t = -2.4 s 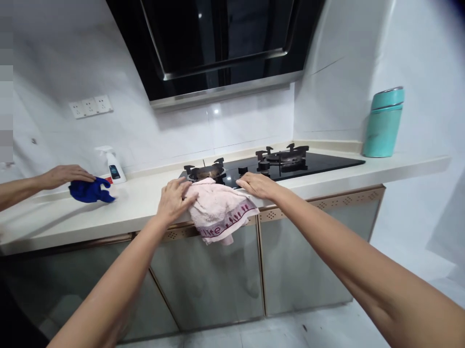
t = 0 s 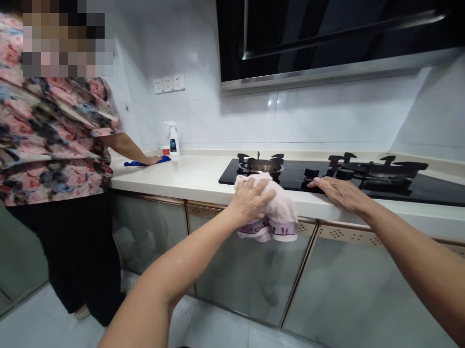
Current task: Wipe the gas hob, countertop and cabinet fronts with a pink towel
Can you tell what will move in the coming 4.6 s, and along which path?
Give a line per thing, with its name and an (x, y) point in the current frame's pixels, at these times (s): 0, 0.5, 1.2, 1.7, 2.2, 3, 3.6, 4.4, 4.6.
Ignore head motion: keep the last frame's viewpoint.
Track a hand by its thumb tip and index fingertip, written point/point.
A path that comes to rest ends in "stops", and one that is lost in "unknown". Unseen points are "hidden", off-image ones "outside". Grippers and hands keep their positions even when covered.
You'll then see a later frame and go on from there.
pink towel with purple band: (270, 208) (188, 197) (300, 215) (257, 205) (184, 198) (297, 215) (304, 213) (283, 214) (346, 219)
left hand: (262, 212)/(273, 193) (185, 202)/(189, 183) (303, 220)/(307, 196) (257, 209)/(263, 194) (183, 200)/(186, 182) (299, 218)/(307, 190) (279, 186)/(272, 174) (259, 174)/(253, 182) (261, 175)/(255, 181)
right hand: (314, 180)/(308, 188) (310, 182)/(308, 192) (316, 172)/(304, 186) (312, 180)/(305, 189) (310, 180)/(307, 190) (314, 173)/(305, 185) (308, 181)/(300, 178) (265, 202)/(264, 183) (328, 199)/(328, 186)

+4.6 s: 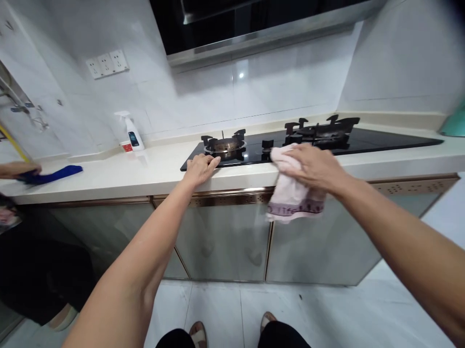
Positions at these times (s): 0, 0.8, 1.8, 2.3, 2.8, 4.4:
pink towel with purple band: (295, 184) (232, 190) (242, 183) (250, 189) (272, 180) (244, 170)
right hand: (278, 169)/(279, 156) (210, 175)/(216, 162) (221, 161)/(226, 155) (240, 172)/(243, 164) (248, 153)/(257, 149) (223, 170)/(223, 156)

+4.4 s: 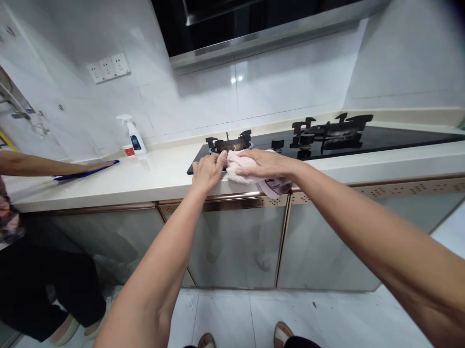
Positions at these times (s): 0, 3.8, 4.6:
pink towel with purple band: (256, 171) (252, 171) (246, 169)
right hand: (234, 172)/(232, 157) (237, 165)/(244, 155) (266, 160)/(266, 160)

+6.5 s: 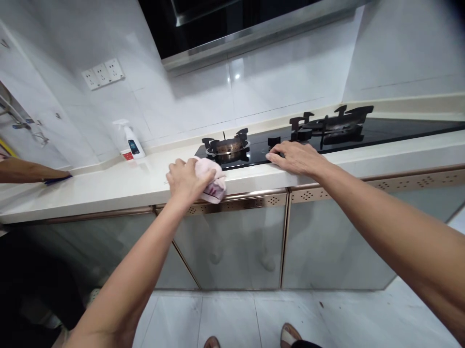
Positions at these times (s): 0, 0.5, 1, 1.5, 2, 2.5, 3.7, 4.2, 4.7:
pink towel with purple band: (208, 181) (273, 175) (205, 183) (175, 193) (272, 181) (258, 178) (215, 182) (266, 177) (254, 179)
left hand: (212, 170)/(198, 163) (286, 179)/(271, 156) (205, 195)/(197, 171) (178, 193)/(170, 177) (284, 180)/(268, 160) (260, 163)/(251, 154) (215, 166)/(206, 164) (276, 164)/(259, 157) (258, 174)/(242, 161)
right hand: (267, 154)/(270, 160) (273, 144)/(274, 159) (270, 150)/(273, 162) (266, 152)/(269, 159) (268, 154)/(271, 161) (271, 150)/(275, 163) (268, 154)/(270, 161) (272, 148)/(274, 162) (271, 149)/(274, 162)

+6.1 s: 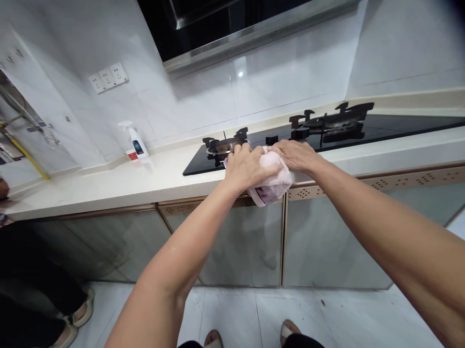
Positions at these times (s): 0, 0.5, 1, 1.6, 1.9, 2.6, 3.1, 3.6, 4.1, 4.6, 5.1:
pink towel with purple band: (269, 178) (226, 181) (207, 182) (267, 177) (263, 177) (175, 192) (238, 184) (272, 182) (263, 182) (261, 182) (280, 179)
left hand: (281, 168)/(263, 155) (226, 168)/(215, 163) (207, 169)/(198, 165) (282, 176)/(267, 158) (264, 192)/(258, 168) (175, 204)/(171, 185) (243, 197)/(233, 175) (280, 185)/(268, 153) (235, 156)/(229, 159) (238, 162)/(230, 166) (233, 162)/(228, 164)
right hand: (269, 147)/(271, 159) (267, 149)/(273, 161) (264, 151)/(266, 157) (268, 149)/(272, 161) (268, 149)/(273, 162) (265, 150)/(268, 159) (264, 148)/(268, 160) (266, 140)/(261, 156) (258, 157)/(258, 159) (257, 149)/(252, 148) (258, 158)/(262, 158)

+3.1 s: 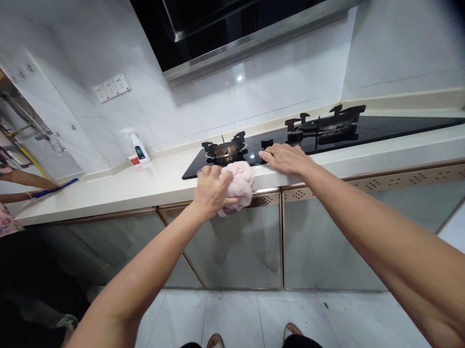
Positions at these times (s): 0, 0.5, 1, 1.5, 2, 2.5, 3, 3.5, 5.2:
pink towel with purple band: (235, 187) (267, 185) (259, 184) (256, 185) (274, 181) (342, 165) (255, 183) (328, 167) (322, 180)
left hand: (240, 200)/(230, 178) (275, 187)/(263, 156) (231, 161)/(227, 163) (234, 165)/(228, 170) (229, 166)/(226, 168) (234, 169)/(228, 168) (226, 166)/(225, 167) (229, 167)/(226, 168) (224, 167)/(225, 168)
right hand: (259, 152)/(264, 163) (260, 145)/(257, 160) (253, 160)/(255, 162) (251, 154)/(247, 153) (253, 162)/(258, 161) (316, 136)/(333, 137) (226, 173)/(229, 166) (325, 146)/(323, 144) (311, 183)/(311, 176)

